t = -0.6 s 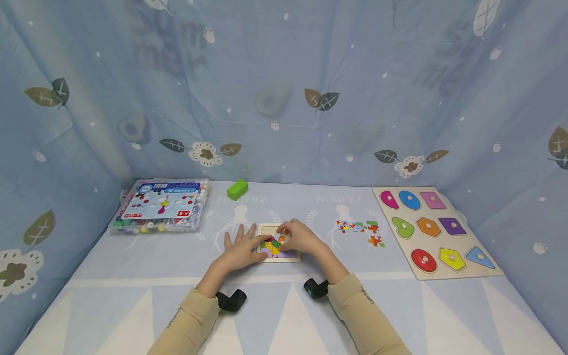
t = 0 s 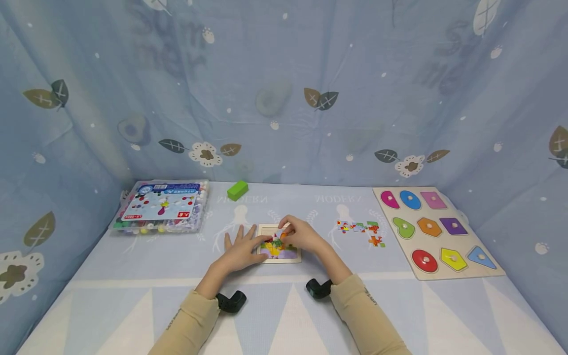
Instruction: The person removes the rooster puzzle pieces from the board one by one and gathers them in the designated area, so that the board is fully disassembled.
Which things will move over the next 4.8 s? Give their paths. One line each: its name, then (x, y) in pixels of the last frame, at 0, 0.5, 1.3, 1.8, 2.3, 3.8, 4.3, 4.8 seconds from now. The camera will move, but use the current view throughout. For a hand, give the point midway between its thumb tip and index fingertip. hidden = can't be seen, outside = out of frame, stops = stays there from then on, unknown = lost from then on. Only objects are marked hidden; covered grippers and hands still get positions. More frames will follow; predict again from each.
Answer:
green and orange puzzle piece: (279, 243) (299, 237) (338, 235) (355, 238) (363, 245) stops
right hand: (277, 235) (298, 230) (336, 226) (355, 228) (360, 235) (338, 224) (313, 225) (288, 231)

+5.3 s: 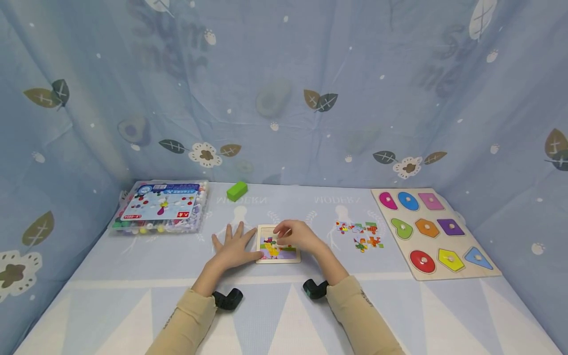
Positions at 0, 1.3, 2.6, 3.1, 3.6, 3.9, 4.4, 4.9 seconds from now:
purple and yellow puzzle piece: (268, 244) (273, 240) (339, 235) (344, 240) stops
right hand: (273, 239) (275, 236) (341, 232) (346, 239) (340, 229) (321, 229) (296, 241) (288, 253)

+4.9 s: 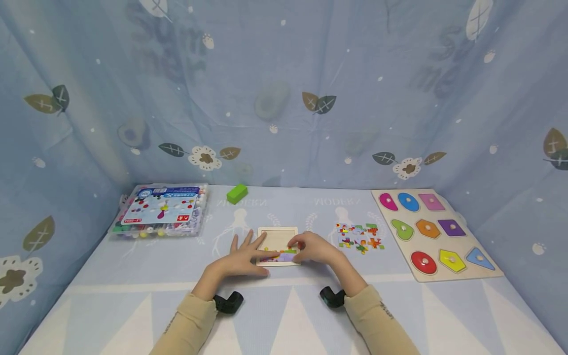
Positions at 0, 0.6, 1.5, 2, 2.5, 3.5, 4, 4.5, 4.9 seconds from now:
lavender and green corner puzzle piece: (288, 255) (290, 254) (334, 244) (361, 248) (377, 254) (380, 258) stops
right hand: (288, 255) (290, 249) (334, 239) (361, 240) (376, 248) (368, 240) (352, 234) (332, 238) (307, 239)

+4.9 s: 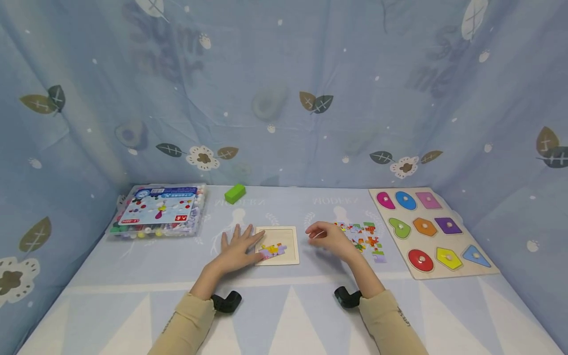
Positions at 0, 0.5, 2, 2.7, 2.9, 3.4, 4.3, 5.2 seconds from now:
yellow and lavender edge puzzle piece: (278, 248) (276, 250) (317, 237) (355, 245) (360, 250) (361, 254) hidden (361, 256)
right hand: (305, 238) (279, 247) (318, 236) (357, 244) (363, 249) (363, 253) (330, 227) (266, 247)

